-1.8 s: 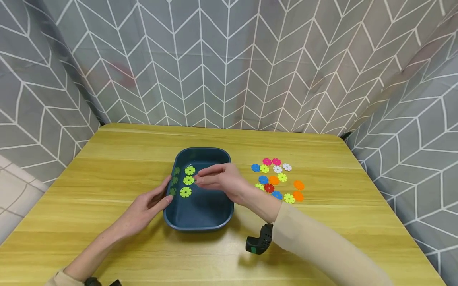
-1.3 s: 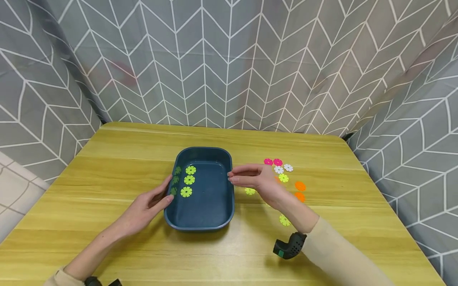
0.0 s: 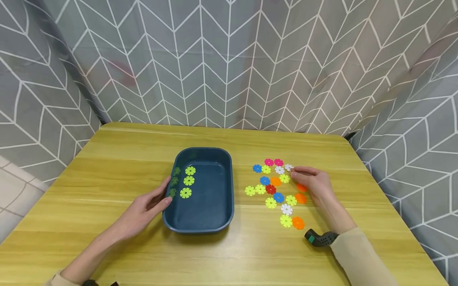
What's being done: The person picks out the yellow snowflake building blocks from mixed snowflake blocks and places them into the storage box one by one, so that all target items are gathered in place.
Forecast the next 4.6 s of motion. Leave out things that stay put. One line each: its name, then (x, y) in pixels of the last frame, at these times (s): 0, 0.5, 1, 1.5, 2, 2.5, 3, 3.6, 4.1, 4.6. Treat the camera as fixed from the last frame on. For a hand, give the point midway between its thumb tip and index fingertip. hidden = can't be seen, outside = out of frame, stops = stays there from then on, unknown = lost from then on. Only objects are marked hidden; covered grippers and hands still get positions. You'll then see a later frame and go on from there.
yellow snowflake block: (285, 179) (285, 179) (284, 178) (284, 178) (283, 178) (285, 178) (286, 177) (286, 178) (286, 174) (278, 172)
left hand: (168, 188) (168, 188) (168, 188) (172, 178) (176, 177) stops
right hand: (293, 171) (287, 174) (283, 177) (283, 178) (283, 177) (284, 177) (286, 176) (288, 174) (289, 172) (283, 169)

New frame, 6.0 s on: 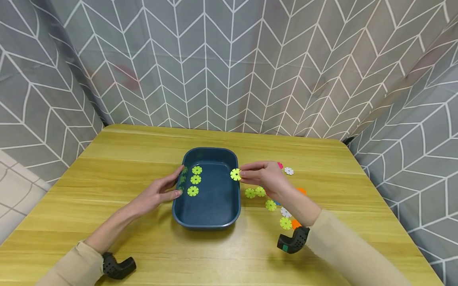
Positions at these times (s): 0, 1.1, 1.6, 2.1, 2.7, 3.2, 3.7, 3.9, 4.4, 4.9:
yellow snowflake block: (235, 174) (194, 195) (188, 202) (189, 208) stops
right hand: (239, 171) (196, 191) (189, 200) (189, 206) (191, 204) (192, 201) (193, 201) (192, 200) (209, 180) (251, 170)

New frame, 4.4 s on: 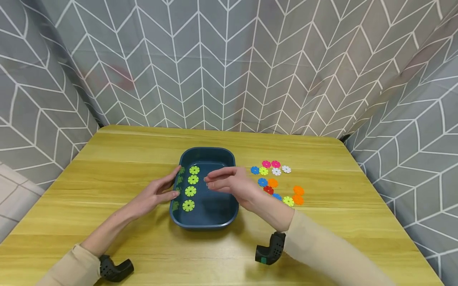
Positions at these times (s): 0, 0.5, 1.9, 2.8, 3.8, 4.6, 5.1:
yellow snowflake block: (288, 202) (288, 202) (288, 202) (287, 200) (287, 198) (282, 196) (278, 193)
right hand: (206, 180) (249, 170) (292, 195) (286, 200) (286, 198) (283, 192) (280, 189)

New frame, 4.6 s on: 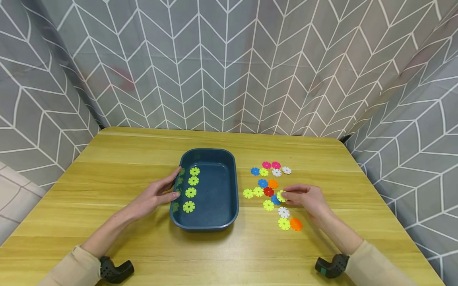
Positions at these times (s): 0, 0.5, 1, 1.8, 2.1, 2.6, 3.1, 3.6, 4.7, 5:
yellow snowflake block: (282, 196) (278, 194) (269, 190) (242, 179) (231, 175) (218, 168) (206, 167) (204, 170) (210, 172) (210, 173)
right hand: (283, 193) (280, 190) (270, 187) (245, 176) (234, 171) (220, 165) (207, 166) (206, 169) (214, 166) (215, 165)

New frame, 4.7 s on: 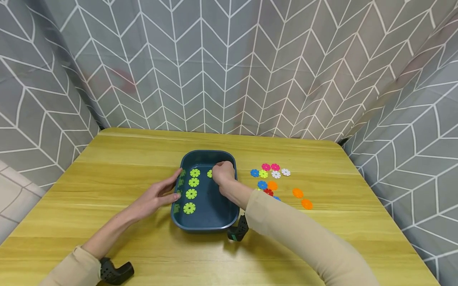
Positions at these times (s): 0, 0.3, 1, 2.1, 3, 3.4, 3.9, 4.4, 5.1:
yellow snowflake block: (284, 225) (284, 225) (284, 225) (284, 225) (284, 225) (283, 226) (283, 208) (281, 204) (280, 201)
blue snowflake block: (276, 202) (276, 202) (276, 202) (276, 202) (276, 202) (276, 203) (283, 190) stops
white snowflake block: (283, 214) (283, 214) (283, 214) (283, 214) (283, 214) (284, 213) (290, 199) (292, 203) hidden
right hand: (214, 167) (216, 166) (212, 171) (263, 174) (274, 202) (274, 213) (281, 198) (280, 204) (279, 203)

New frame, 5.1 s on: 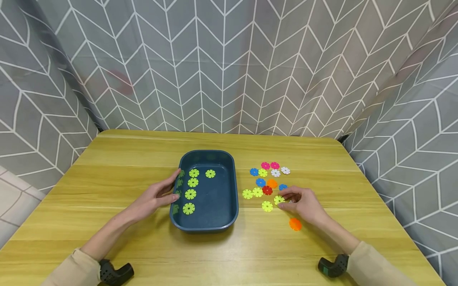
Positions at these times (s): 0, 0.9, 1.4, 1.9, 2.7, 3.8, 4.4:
yellow snowflake block: (279, 200) (276, 194) (264, 181) (243, 172) (207, 172) (207, 184) (207, 182)
right hand: (278, 202) (276, 193) (264, 181) (243, 172) (207, 172) (210, 184) (213, 181)

